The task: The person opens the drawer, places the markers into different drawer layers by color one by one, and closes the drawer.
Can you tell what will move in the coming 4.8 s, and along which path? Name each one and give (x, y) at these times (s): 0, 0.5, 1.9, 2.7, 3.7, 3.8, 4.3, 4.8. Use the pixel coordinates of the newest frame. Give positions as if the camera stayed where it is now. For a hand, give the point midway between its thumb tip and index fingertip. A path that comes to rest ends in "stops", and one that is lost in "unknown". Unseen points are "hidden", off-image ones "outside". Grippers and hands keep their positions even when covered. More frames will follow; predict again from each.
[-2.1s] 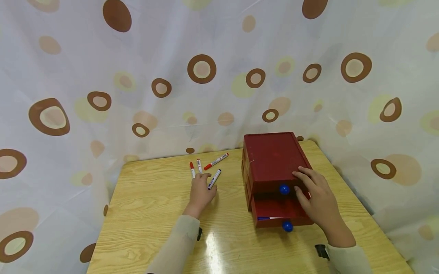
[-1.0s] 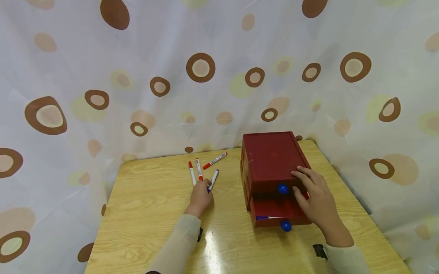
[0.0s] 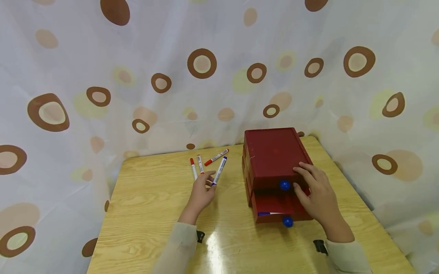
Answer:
white marker with blue cap: (219, 171) (228, 168) (276, 188) (284, 195) (287, 206) (285, 208) (280, 201) (280, 201)
left hand: (222, 177) (229, 176) (272, 193) (274, 195) (273, 199) (273, 199) (266, 197) (284, 221)

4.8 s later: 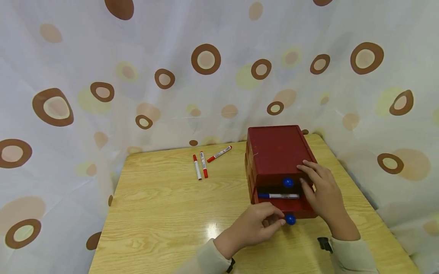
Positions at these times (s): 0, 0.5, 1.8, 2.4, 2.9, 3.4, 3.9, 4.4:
dark red drawer with blue knob: (286, 206) (286, 206) (286, 207) (286, 206) (283, 201) (280, 193) stops
left hand: (287, 219) (293, 225) (299, 221) (300, 220) (297, 211) (294, 200) (292, 195) (291, 202)

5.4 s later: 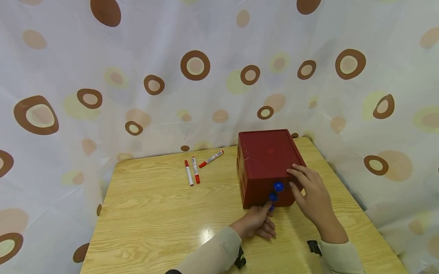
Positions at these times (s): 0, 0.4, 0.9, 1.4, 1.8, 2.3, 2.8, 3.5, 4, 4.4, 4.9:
dark red drawer with blue knob: (269, 205) (269, 205) (269, 204) (269, 206) (269, 208) (271, 210) (272, 212) stops
left hand: (276, 206) (276, 206) (277, 208) (278, 212) (278, 214) (280, 219) (281, 224) (284, 230) (284, 232) (285, 235) (268, 247)

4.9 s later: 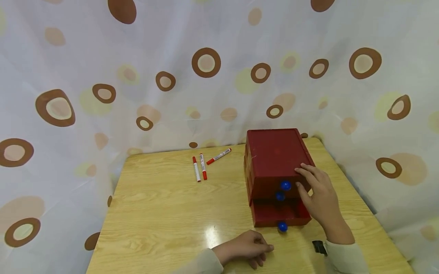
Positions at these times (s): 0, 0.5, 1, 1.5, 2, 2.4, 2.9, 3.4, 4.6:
white marker with red cap: (197, 169) (197, 169) (197, 169) (197, 169) (196, 167) (195, 169) (194, 173) (202, 172) (223, 166)
left hand: (274, 245) (254, 226) (233, 195) (211, 169) (204, 165) (204, 173) (201, 173) (208, 173) (229, 170)

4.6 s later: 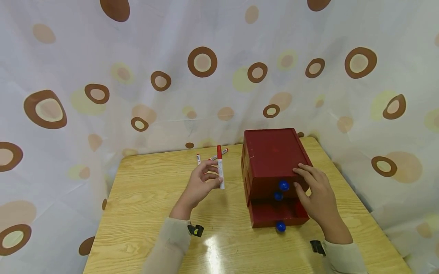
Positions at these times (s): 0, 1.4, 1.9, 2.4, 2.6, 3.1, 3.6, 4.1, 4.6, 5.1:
white marker with red cap: (221, 167) (251, 199) (263, 209) (271, 215) (272, 215) (276, 214) (277, 210) (276, 206) (275, 206) (276, 212)
left hand: (226, 170) (251, 203) (258, 212) (266, 218) (267, 218) (271, 216) (272, 211) stops

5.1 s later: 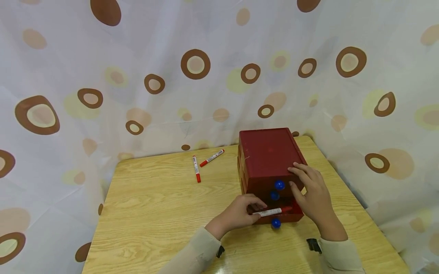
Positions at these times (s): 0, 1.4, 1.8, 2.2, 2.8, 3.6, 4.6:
white marker with red cap: (272, 212) (263, 202) stops
left hand: (267, 208) (248, 203) (243, 200) (239, 197) (232, 189) (219, 182) (206, 172)

